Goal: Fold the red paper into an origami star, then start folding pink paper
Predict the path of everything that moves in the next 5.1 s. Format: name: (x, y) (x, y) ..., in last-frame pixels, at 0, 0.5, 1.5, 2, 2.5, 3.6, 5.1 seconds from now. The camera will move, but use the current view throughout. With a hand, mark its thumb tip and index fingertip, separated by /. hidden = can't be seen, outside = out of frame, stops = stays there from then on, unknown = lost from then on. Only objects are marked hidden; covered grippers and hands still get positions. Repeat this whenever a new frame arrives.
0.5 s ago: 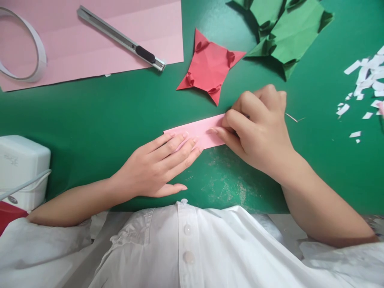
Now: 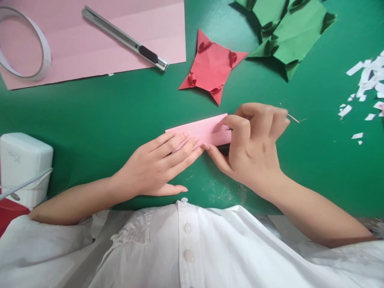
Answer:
small folded pink paper: (199, 135) (199, 136) (200, 134) (200, 134) (198, 132) (191, 139) (188, 135)
left hand: (190, 184)/(200, 146) (173, 185)/(179, 155) (164, 166)/(171, 154) (165, 159)/(170, 149) (167, 152)/(184, 130) (169, 184)/(183, 159) (166, 170)/(178, 165)
right hand: (200, 144)/(219, 123) (209, 141)/(224, 110) (225, 133)/(212, 129) (211, 141)/(216, 129) (209, 155)/(210, 147) (200, 160)/(200, 163) (195, 141)/(205, 147)

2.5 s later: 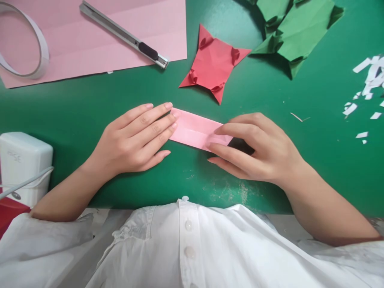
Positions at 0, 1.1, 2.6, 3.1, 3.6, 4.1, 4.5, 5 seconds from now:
small folded pink paper: (199, 131) (191, 138) (189, 134) (189, 134) (188, 134) (190, 134) (190, 134) (189, 140)
left hand: (168, 151)/(185, 129) (170, 183)/(183, 159) (166, 169)/(179, 165) (179, 174)/(192, 153) (183, 176)/(193, 155) (175, 174)/(184, 158) (175, 174)/(183, 159) (177, 161)/(182, 163)
right hand: (210, 155)/(211, 147) (201, 160)/(201, 162) (196, 140)/(206, 146) (198, 138)/(213, 142) (206, 132)/(211, 131) (194, 146)/(209, 130) (212, 137)/(209, 131) (200, 142)/(188, 122)

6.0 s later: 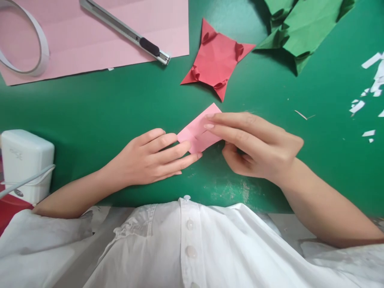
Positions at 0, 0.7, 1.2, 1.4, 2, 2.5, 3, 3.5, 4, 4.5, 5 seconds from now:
left hand: (184, 168)/(195, 154) (183, 172)/(192, 133) (184, 171)/(189, 137) (184, 172)/(195, 136) (174, 172)/(183, 151) (173, 171)/(181, 153) (172, 173)/(185, 150) (171, 172)/(187, 150) (172, 170)/(191, 145) (171, 170)/(183, 148) (180, 176)/(195, 146)
right hand: (230, 135)/(204, 133) (212, 153)/(207, 154) (216, 158)/(212, 164) (211, 157)/(211, 163) (202, 135)/(201, 138) (197, 146)/(201, 148) (202, 147)/(205, 149) (198, 134)/(199, 139) (200, 133)/(205, 138) (209, 130)/(215, 133) (211, 127)/(218, 131)

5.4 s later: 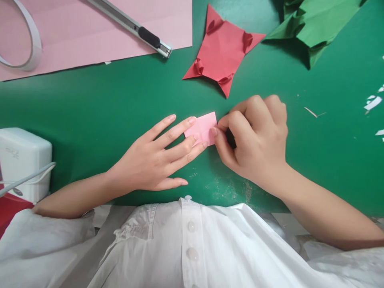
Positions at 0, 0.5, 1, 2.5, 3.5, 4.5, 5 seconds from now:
small folded pink paper: (201, 131) (201, 131) (199, 131) (202, 138) (203, 154) (215, 153) (215, 153)
left hand: (192, 180)/(202, 145) (185, 179)/(200, 147) (178, 169)/(192, 149) (178, 150)/(203, 126) (207, 144)/(215, 130) (217, 154)/(218, 147) (218, 164)/(219, 148)
right hand: (214, 126)/(221, 130) (208, 136)/(222, 124) (217, 129)/(218, 123) (224, 143)/(222, 149) (213, 166)/(223, 173) (225, 143)/(229, 153) (226, 142)/(233, 153)

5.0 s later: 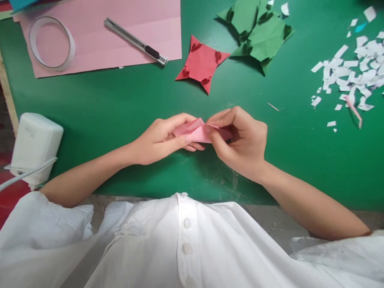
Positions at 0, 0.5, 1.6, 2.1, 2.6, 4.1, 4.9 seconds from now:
small folded pink paper: (201, 133) (202, 132) (206, 131) (211, 126) (215, 121) (203, 117) (201, 121)
left hand: (201, 136)/(204, 130) (196, 132)/(188, 137) (192, 140)/(187, 144) (191, 138)/(192, 138) (197, 133)/(193, 137) (199, 128)/(188, 126) (194, 118)/(189, 125)
right hand: (210, 126)/(215, 132) (213, 126)/(213, 135) (217, 123)/(217, 133) (206, 123)/(224, 114) (199, 127)/(218, 114) (216, 116)/(211, 108) (203, 129)/(202, 122)

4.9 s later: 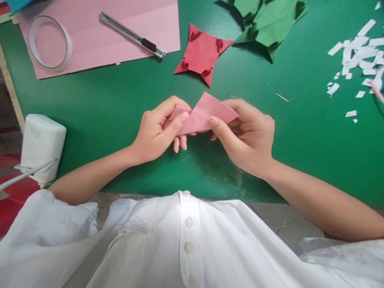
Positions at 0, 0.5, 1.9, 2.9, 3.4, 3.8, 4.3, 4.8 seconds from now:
small folded pink paper: (201, 116) (192, 140) (207, 123) (218, 115) (210, 121) (206, 122) (202, 118) (202, 127)
left hand: (194, 112)/(189, 120) (195, 118)/(189, 103) (194, 142)/(198, 144) (195, 128)/(180, 136) (202, 127)/(197, 125) (196, 124)/(191, 128) (196, 120)/(188, 127) (198, 132)/(186, 139)
right hand: (203, 124)/(203, 117) (196, 146)/(184, 149) (212, 128)/(197, 121) (214, 120)/(220, 125) (210, 123)/(214, 128) (200, 129)/(218, 99) (216, 113)/(210, 124) (220, 114)/(215, 131)

